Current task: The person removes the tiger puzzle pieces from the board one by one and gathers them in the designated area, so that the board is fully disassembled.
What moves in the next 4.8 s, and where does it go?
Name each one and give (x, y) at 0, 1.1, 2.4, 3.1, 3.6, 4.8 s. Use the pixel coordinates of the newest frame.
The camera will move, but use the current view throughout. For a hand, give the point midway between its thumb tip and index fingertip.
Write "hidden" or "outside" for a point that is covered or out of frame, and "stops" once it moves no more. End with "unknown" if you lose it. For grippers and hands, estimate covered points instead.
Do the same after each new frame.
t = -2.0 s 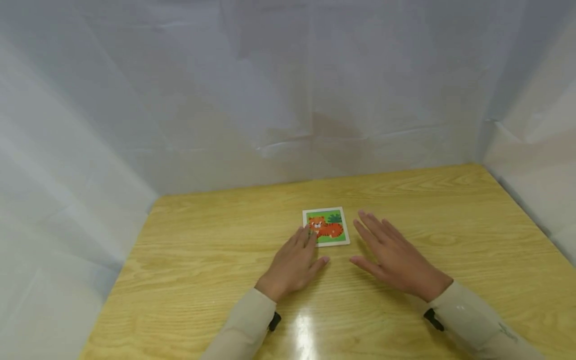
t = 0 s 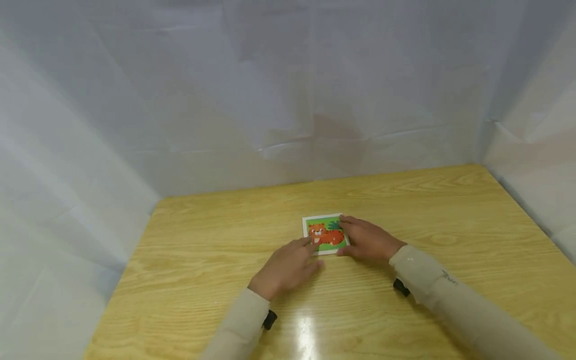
left hand: (313, 249) (303, 227) stops

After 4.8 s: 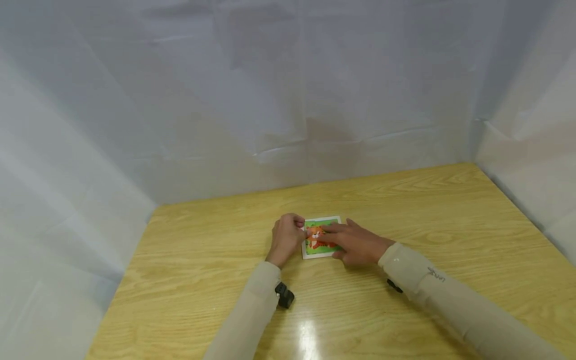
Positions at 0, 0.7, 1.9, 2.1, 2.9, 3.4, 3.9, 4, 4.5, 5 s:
green and orange tiger ear puzzle piece: (311, 227) (311, 225) (268, 232) (262, 231) (259, 235) stops
left hand: (300, 226) (297, 223) (258, 229) (254, 231) (250, 235) (259, 229) (293, 229) (298, 230) (308, 233) (309, 234)
right hand: (317, 244) (317, 244) (322, 243) (324, 242) (325, 243) stops

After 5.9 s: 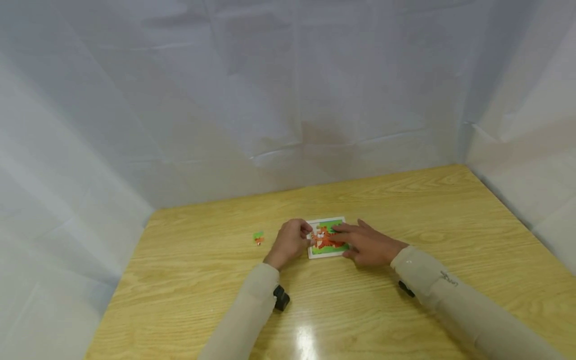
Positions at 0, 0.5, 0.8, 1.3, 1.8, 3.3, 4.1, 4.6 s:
orange and white tiger cheek puzzle piece: (317, 238) (317, 237) (317, 236) (294, 238) (271, 243) (261, 251) stops
left hand: (306, 234) (305, 231) (304, 231) (282, 231) (261, 236) (250, 246) (263, 239) (300, 241)

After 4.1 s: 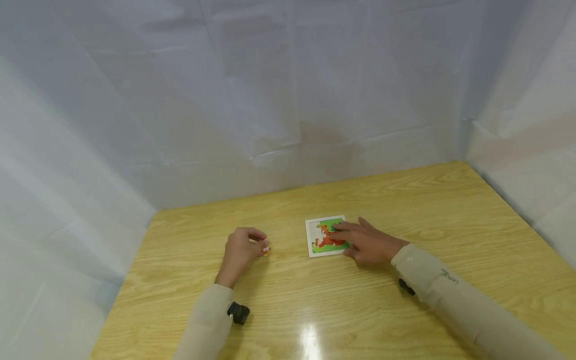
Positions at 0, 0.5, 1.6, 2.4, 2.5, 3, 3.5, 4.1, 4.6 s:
green tiger paw puzzle piece: (319, 247) (319, 247) (319, 247) (318, 248) (319, 248) (318, 247) (318, 246) (316, 244) (294, 249)
left hand: (262, 239) (299, 240) (307, 246) (307, 246) (307, 246) (308, 246) (308, 242) (303, 238) (282, 241)

